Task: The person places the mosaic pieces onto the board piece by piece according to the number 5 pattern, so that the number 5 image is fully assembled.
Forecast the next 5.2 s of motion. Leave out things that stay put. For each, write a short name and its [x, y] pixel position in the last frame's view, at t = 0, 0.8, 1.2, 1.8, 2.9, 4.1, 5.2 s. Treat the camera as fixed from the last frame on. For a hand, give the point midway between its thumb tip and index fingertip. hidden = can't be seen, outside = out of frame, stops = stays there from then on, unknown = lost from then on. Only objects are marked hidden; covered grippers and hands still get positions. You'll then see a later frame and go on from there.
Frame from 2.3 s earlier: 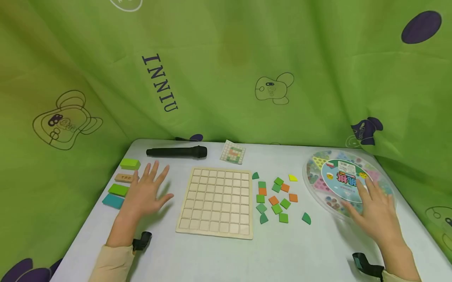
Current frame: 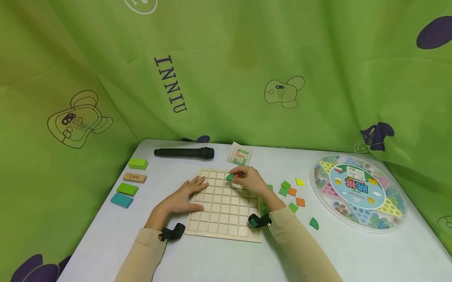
dark green quarter-circle tile: [230, 178] [219, 183] stops
orange square tile: [270, 195] [270, 195] [270, 195] hidden [271, 193] [219, 189] [218, 189]
right hand: [231, 177] [219, 184] [221, 182] [262, 190] [271, 194] [219, 189] [273, 195]

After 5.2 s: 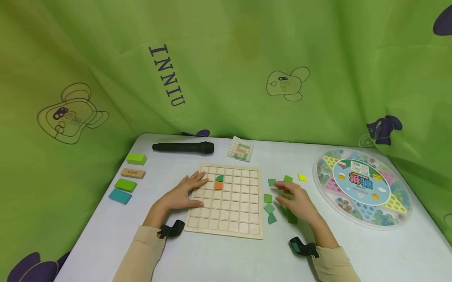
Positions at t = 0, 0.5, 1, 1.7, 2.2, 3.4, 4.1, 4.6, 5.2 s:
orange square tile: [282, 201] [282, 201] [282, 199] [250, 194] [221, 192] [217, 194] stops
orange square tile: [295, 188] [295, 188] [295, 188] [295, 188] [295, 188] [295, 188] [295, 188] [297, 187] [284, 184]
right hand: [274, 191] [284, 198] [283, 199] [252, 195] [222, 194] [242, 188] [295, 187] [298, 187] [284, 184]

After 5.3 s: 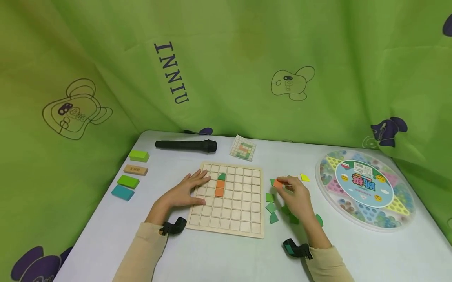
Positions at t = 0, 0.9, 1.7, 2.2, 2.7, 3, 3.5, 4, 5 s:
orange square tile: [278, 184] [228, 192] stops
orange square tile: [306, 198] [306, 198] [306, 198] [305, 197] [301, 195] [277, 196] [238, 193] stops
right hand: [277, 185] [225, 194] [274, 189] [306, 196] [302, 196] [278, 196] [238, 195] [236, 196] [275, 183]

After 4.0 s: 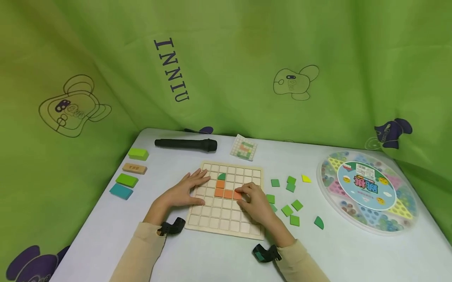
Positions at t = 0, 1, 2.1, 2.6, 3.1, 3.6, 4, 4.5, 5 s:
dark green square tile: [275, 183] [275, 183] [233, 175] [230, 178] stops
dark green square tile: [290, 187] [290, 187] [290, 187] [290, 187] [290, 187] [290, 187] [295, 188] [290, 187] [249, 181]
right hand: [236, 197] [276, 184] [233, 175] [229, 179] [257, 175] [293, 187] [298, 190] [292, 188] [249, 181]

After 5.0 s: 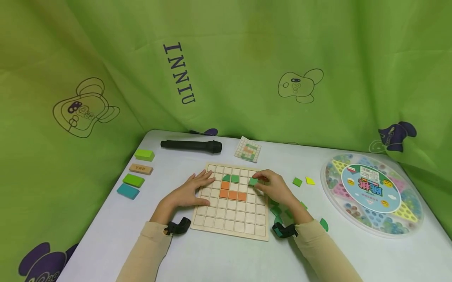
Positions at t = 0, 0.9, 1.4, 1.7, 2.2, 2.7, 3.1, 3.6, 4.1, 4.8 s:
dark green square tile: [254, 182] [243, 180] stops
light green square tile: [297, 182] [297, 182] [297, 182] [297, 181] [297, 182] [271, 177] [252, 181] stops
right hand: [254, 182] [248, 178] [285, 176] [300, 179] [299, 183] [272, 177] [252, 181] [252, 182] [272, 190] [278, 201]

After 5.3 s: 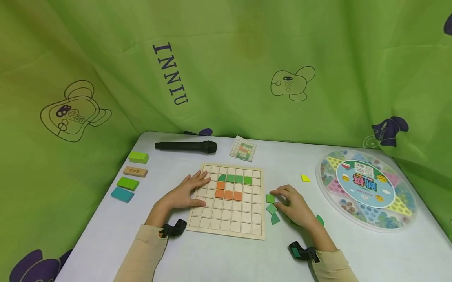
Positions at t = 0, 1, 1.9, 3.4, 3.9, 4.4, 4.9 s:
yellow quarter-circle tile: [305, 179] [305, 178] [267, 192] [247, 197] stops
light green square tile: [270, 198] [270, 198] hidden hidden [271, 198] [261, 199] [249, 205]
right hand: [273, 200] [304, 178] [266, 193] [265, 194] [272, 199] [261, 200] [250, 207]

